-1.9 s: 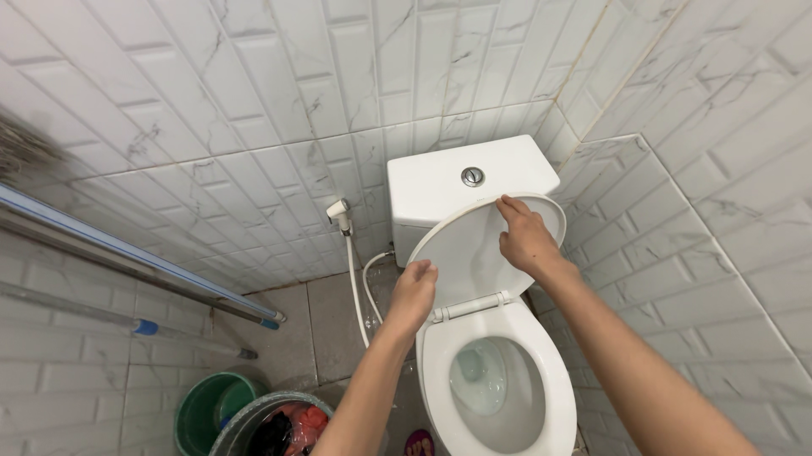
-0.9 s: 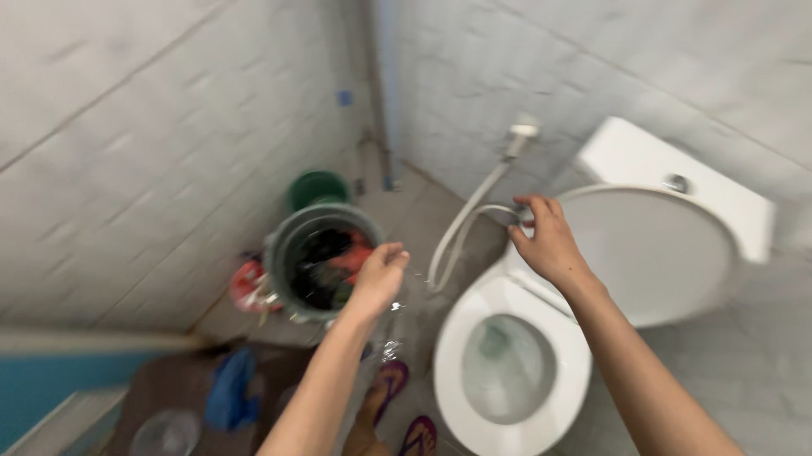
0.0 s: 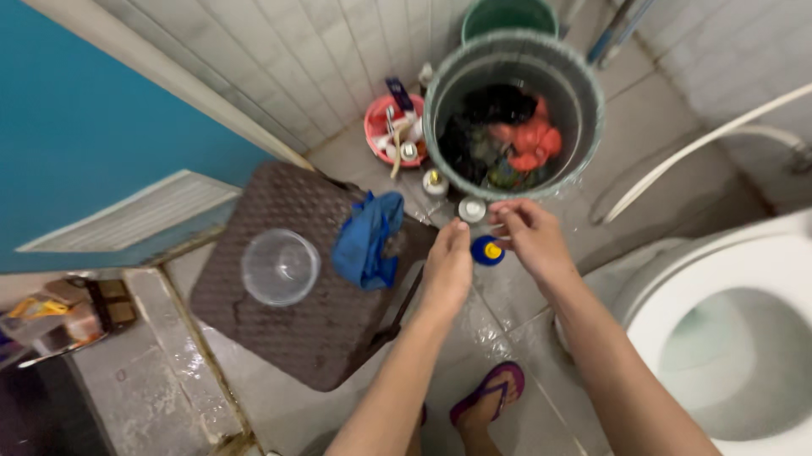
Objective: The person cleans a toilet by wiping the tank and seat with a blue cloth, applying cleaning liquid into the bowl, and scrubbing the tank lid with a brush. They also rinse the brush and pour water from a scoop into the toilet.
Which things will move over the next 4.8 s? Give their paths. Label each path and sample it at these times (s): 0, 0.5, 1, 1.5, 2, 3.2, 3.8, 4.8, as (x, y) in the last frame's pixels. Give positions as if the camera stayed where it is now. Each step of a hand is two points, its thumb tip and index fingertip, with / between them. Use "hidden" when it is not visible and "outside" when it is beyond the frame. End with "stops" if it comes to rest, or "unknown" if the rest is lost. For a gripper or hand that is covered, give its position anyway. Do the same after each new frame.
black-handled paintbrush: hidden (456, 239) (456, 239) (470, 231) (480, 240) (301, 259) outside hidden
clear plastic cup: (280, 267) (280, 267) (280, 267) hidden hidden (359, 249) (539, 119) outside
left hand: (460, 224)/(459, 218) (444, 256)/(446, 257) (455, 251)/(457, 247) (461, 240)/(459, 237) (468, 248)/(474, 247) (285, 257)/(277, 256) (508, 22)/(485, 4) outside
right hand: (503, 209)/(491, 207) (475, 255)/(466, 250) (459, 257)/(455, 254) (467, 239)/(476, 244) (471, 242)/(479, 241) (311, 262)/(318, 250) (790, 109)/(758, 65) unknown

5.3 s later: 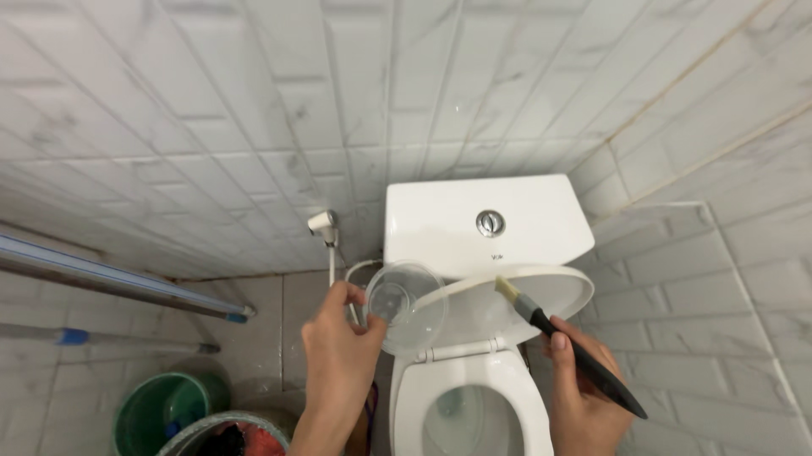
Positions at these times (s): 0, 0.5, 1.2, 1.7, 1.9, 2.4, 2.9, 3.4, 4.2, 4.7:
black-handled paintbrush: (567, 345) (557, 347) (528, 349) (512, 353) (550, 339) (535, 339) (532, 328) (538, 335) (520, 328) (467, 341)
clear plastic cup: (403, 308) (402, 319) (412, 345) (406, 339) (407, 331) (404, 333) (405, 350) (395, 339) (391, 329) (381, 331)
left hand: (374, 318)/(365, 304) (374, 329)/(355, 316) (384, 360)/(364, 347) (380, 353)/(360, 340) (380, 346)/(361, 333) (376, 353)/(362, 337) (378, 367)/(359, 356) (370, 352)/(352, 338) (367, 343)/(350, 332) (358, 347)/(341, 334)
right hand: (560, 337)/(559, 323) (540, 338)/(546, 324) (526, 338)/(534, 323) (514, 342)/(520, 325) (525, 334)/(530, 318) (517, 332)/(521, 320) (505, 306)/(509, 283) (499, 308)/(500, 278) (488, 306)/(489, 277) (446, 322)/(442, 292)

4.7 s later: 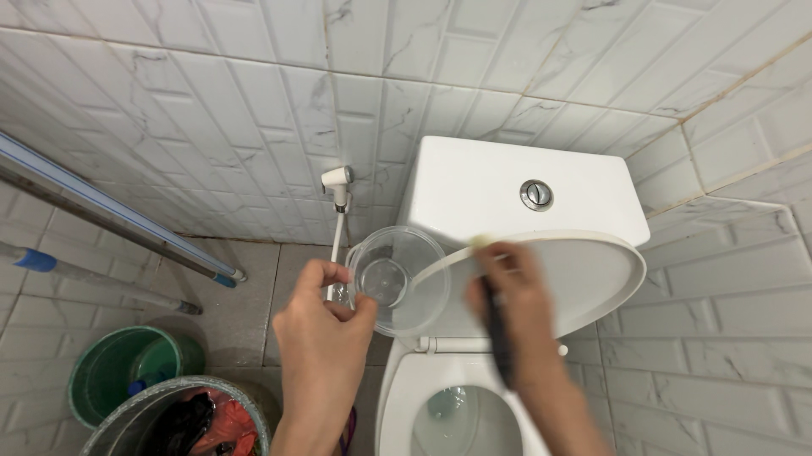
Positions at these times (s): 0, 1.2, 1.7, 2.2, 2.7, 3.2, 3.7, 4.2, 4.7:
black-handled paintbrush: (494, 310) (484, 308) (488, 310) (599, 291) (671, 351) (573, 387) (568, 324) (608, 309) (524, 300)
clear plastic cup: (397, 280) (393, 286) (394, 288) (413, 282) (444, 296) (520, 317) (443, 311) (413, 305) (405, 302)
left hand: (367, 293)/(349, 276) (363, 297)/(343, 282) (365, 298)/(345, 280) (384, 292)/(364, 280) (412, 305)/(391, 282) (478, 335)/(473, 299) (407, 324)/(390, 297) (374, 321)/(357, 299) (371, 311)/(350, 296)
right hand: (471, 286)/(472, 250) (475, 276)/(478, 241) (476, 283)/(477, 247) (561, 260)/(567, 228) (606, 297)/(616, 270) (518, 375)/(512, 341) (558, 289)/(566, 260) (556, 274)/(568, 249) (506, 266)/(511, 241)

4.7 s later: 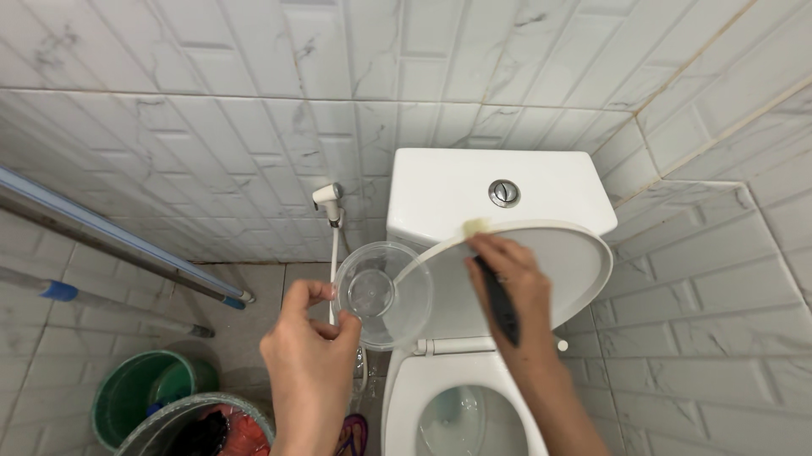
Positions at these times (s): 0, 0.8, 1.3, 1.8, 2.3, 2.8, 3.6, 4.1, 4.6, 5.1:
black-handled paintbrush: (494, 284) (512, 257) (521, 253) (525, 253) (516, 253) (476, 284) (441, 293) (430, 292) (399, 307) (501, 275)
clear plastic cup: (382, 295) (384, 296) (380, 310) (371, 314) (365, 308) (356, 294) (348, 293) (341, 288) (333, 283) (333, 285)
left hand: (351, 306)/(331, 294) (348, 313)/(335, 297) (344, 328)/(330, 312) (335, 332)/(321, 318) (331, 328)/(317, 314) (323, 313)/(309, 298) (317, 309)/(304, 296) (310, 308)/(297, 296) (301, 302)/(288, 289) (302, 296)/(286, 285)
right hand: (474, 254)/(477, 230) (484, 242)/(488, 222) (492, 241)/(494, 223) (495, 241)/(496, 223) (481, 242)/(484, 225) (457, 259)/(458, 234) (424, 270)/(421, 247) (418, 270)/(417, 247) (394, 292)/(388, 270) (475, 248)/(478, 220)

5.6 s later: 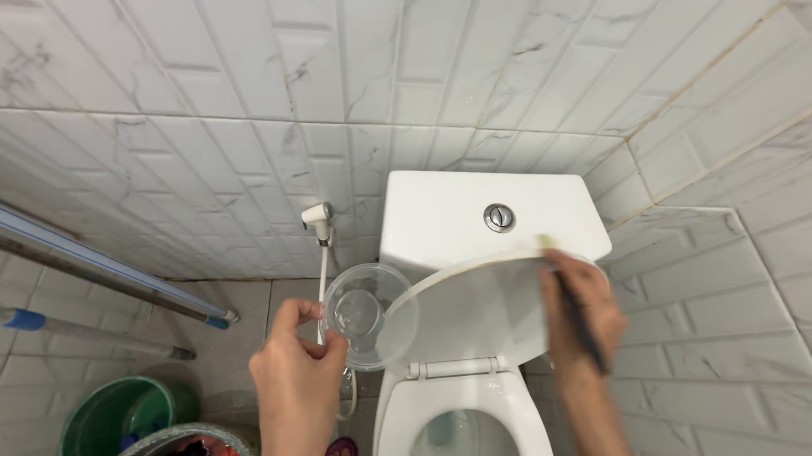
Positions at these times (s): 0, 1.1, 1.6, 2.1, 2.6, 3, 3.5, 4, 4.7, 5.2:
black-handled paintbrush: (571, 307) (513, 335) (460, 344) (605, 445) (566, 444) (517, 451) outside outside outside outside
clear plastic cup: (369, 315) (386, 329) (353, 348) (377, 410) (375, 414) outside outside outside outside outside
left hand: (340, 329)/(322, 316) (370, 349)/(356, 328) (342, 382)/(321, 362) (366, 448)/(346, 431) outside outside outside outside outside outside
right hand: (541, 274)/(550, 252) (515, 302)/(526, 283) (452, 327)/(454, 307) (609, 418)/(585, 401) (541, 435)/(548, 422) (485, 444)/(481, 429) outside outside outside outside

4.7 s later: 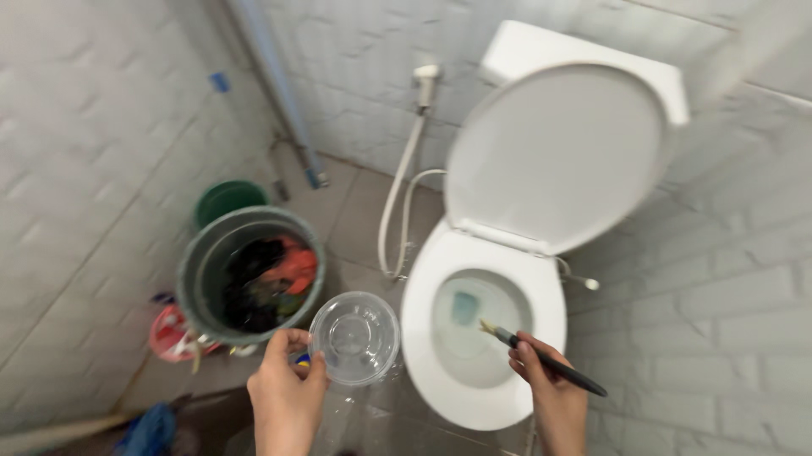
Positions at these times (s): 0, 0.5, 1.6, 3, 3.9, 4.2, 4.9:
black-handled paintbrush: (540, 357) (265, 451) outside outside outside outside outside
clear plastic cup: (354, 337) outside outside stops
left hand: (320, 357)/(305, 342) outside outside outside outside outside outside
right hand: (526, 347)/(522, 338) outside outside outside outside outside outside

